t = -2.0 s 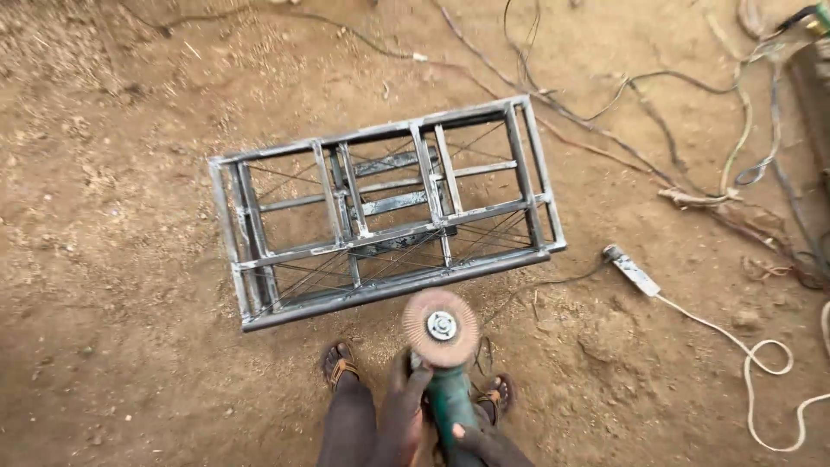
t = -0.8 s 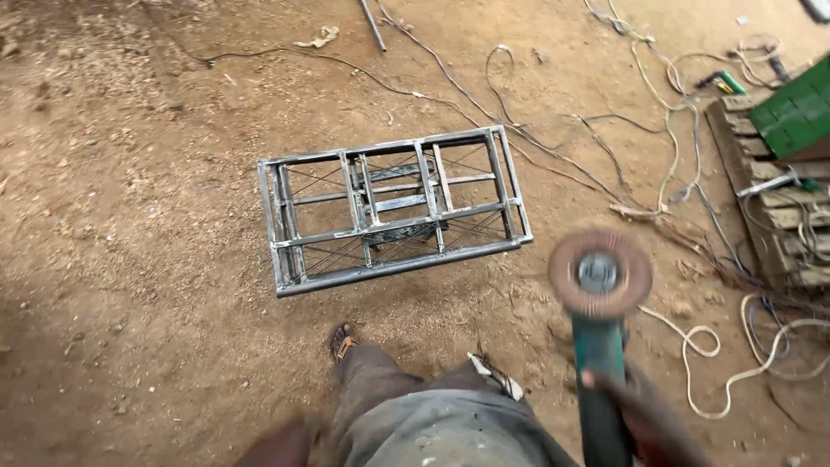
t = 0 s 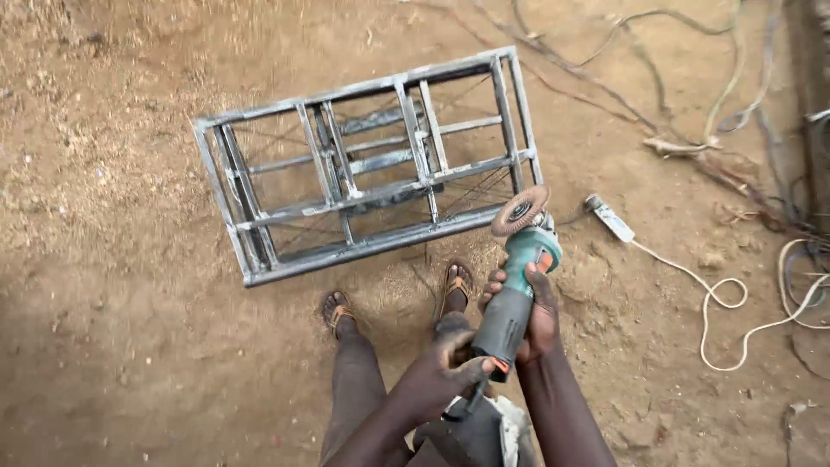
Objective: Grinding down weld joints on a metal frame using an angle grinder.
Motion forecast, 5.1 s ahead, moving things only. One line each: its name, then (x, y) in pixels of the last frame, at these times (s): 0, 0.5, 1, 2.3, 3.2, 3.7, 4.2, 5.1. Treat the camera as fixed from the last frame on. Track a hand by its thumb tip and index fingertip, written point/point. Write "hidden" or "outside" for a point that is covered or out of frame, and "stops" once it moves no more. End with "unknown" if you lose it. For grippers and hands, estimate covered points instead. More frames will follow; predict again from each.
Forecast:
teal angle grinder: (516, 285) (510, 235) (506, 234) (465, 210) (436, 220) (428, 227) (433, 223) (426, 218)
left hand: (493, 360)/(493, 338) (524, 301)/(506, 287) (514, 290)/(507, 277) (378, 257)/(381, 268) (372, 264)/(372, 267) (407, 268)/(417, 271) (370, 251)/(376, 262) (362, 247)/(379, 254)
right hand: (530, 268)/(507, 266) (516, 225)/(498, 231) (507, 226)/(496, 234) (457, 230)/(474, 213) (429, 237)/(446, 222) (420, 244)/(436, 231) (425, 239)/(440, 228) (420, 236)/(435, 224)

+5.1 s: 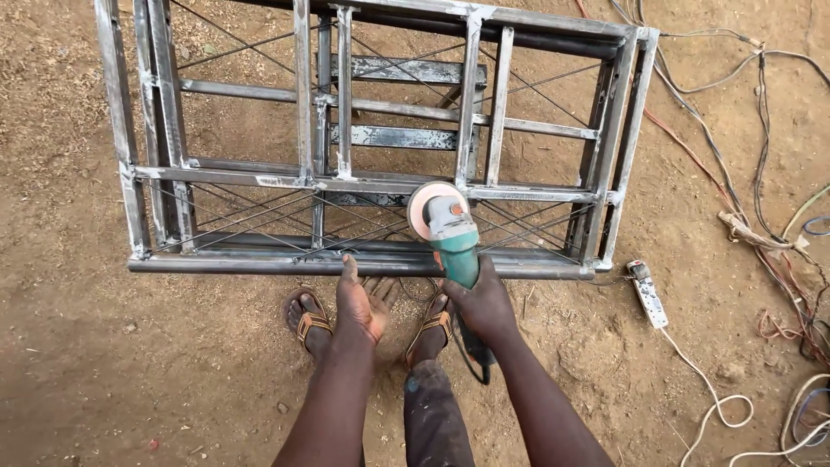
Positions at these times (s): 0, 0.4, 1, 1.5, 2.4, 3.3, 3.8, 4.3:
teal angle grinder: (458, 256) (468, 248) (472, 262) (478, 264) (481, 270) (502, 257) (492, 258) (476, 268)
left hand: (344, 258)/(365, 269) (343, 255)/(367, 268) (344, 253)/(363, 274) (344, 254)/(359, 277) (345, 257)/(364, 275) (260, 264)/(264, 278) (282, 265)/(290, 275) (282, 265)/(290, 274)
right hand: (441, 283)/(465, 267) (446, 273)/(473, 258) (447, 285)/(474, 273) (454, 286)/(486, 272) (456, 293)/(488, 280) (473, 276)/(505, 275) (468, 280)/(503, 267) (453, 291)/(485, 276)

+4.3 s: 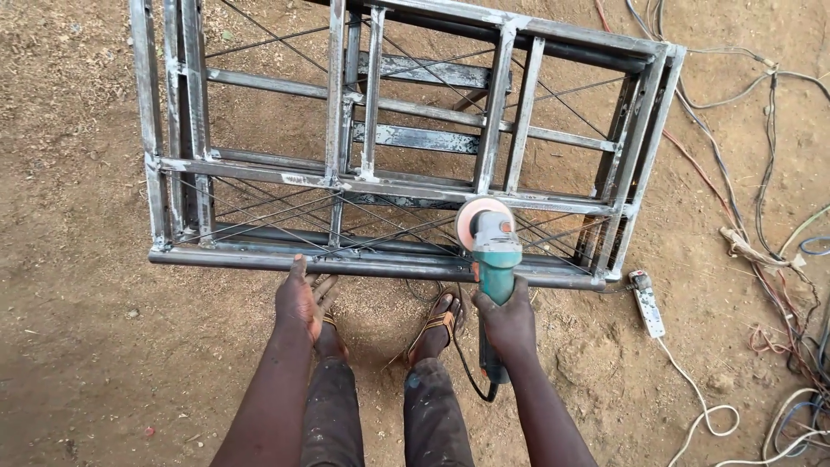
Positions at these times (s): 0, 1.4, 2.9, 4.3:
teal angle grinder: (495, 272) (384, 245) (344, 260) (327, 254)
left hand: (299, 259)/(305, 268) (326, 268)/(335, 280) (345, 283)/(340, 300) (314, 281)/(327, 294)
right hand: (473, 294)/(502, 281) (361, 275)/(395, 255) (348, 287)/(353, 276) (327, 276)/(350, 266)

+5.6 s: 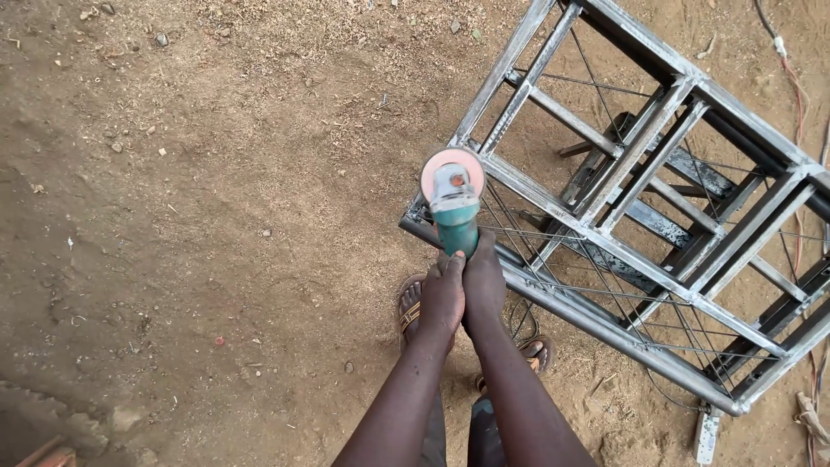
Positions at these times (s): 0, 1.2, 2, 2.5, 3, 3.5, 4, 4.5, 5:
teal angle grinder: (456, 226) (534, 273) (593, 334) (624, 355) (673, 382) (690, 396) (718, 429) (712, 444) outside
left hand: (469, 248)/(458, 263) (532, 294)/(504, 301) (573, 401)/(555, 379) (582, 437)/(569, 402) (626, 458)/(601, 408) outside/(622, 425) outside/(651, 441) outside/(652, 464) outside
right hand: (461, 256)/(475, 232) (495, 288)/(520, 290) (586, 336)/(579, 332) (656, 368)/(618, 347) (701, 389)/(670, 378) (709, 403)/(685, 391) (741, 435)/(699, 419) (732, 448)/(697, 428) outside

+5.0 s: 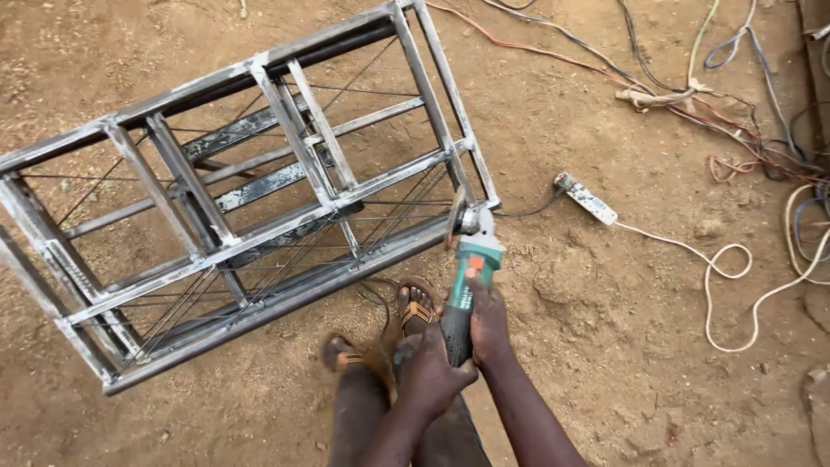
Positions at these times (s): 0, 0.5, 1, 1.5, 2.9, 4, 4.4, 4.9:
teal angle grinder: (469, 279) (489, 305) (556, 307) (633, 248) (625, 131) (594, 185) (599, 207) (613, 213)
left hand: (475, 368)/(443, 345) (491, 399)/(462, 364) (561, 387)/(532, 365) (642, 326)/(601, 307) (655, 211)/(613, 201) (628, 263)/(611, 250) (627, 281)/(575, 254) (643, 259)/(621, 254)
right hand: (470, 275)/(454, 282) (489, 306)/(472, 311) (557, 303)/(542, 307) (633, 241)/(610, 253) (635, 117)/(603, 144) (591, 179)/(577, 206) (608, 195)/(586, 210) (623, 201)/(601, 211)

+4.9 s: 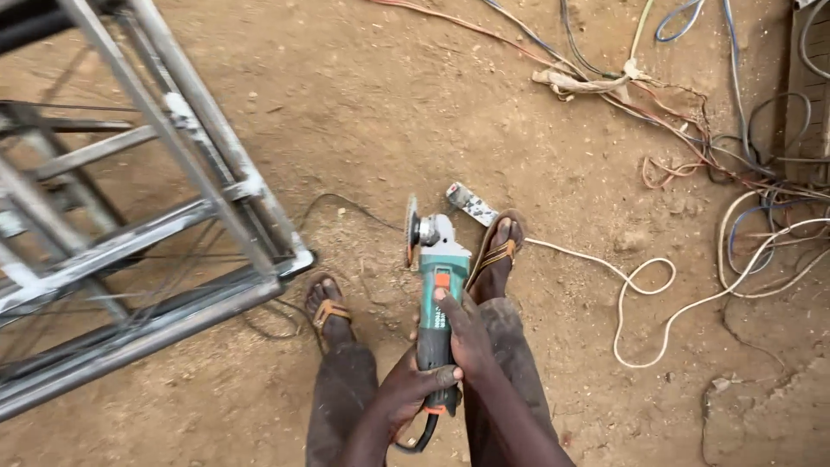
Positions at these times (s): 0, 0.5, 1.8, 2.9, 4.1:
teal angle grinder: (440, 296) (424, 256) (426, 254) (446, 253) (453, 243)
grinder cord's power plug: (458, 196) (462, 197) (515, 235) (507, 226) (490, 218)
left hand: (460, 368)/(455, 339) (459, 304)/(440, 292) (444, 306)/(432, 300) (464, 304)/(447, 295) (465, 302)/(444, 290)
right hand: (440, 294)/(425, 293) (459, 194)/(478, 206) (504, 234)/(521, 233) (498, 224)/(511, 229) (470, 234)/(439, 249)

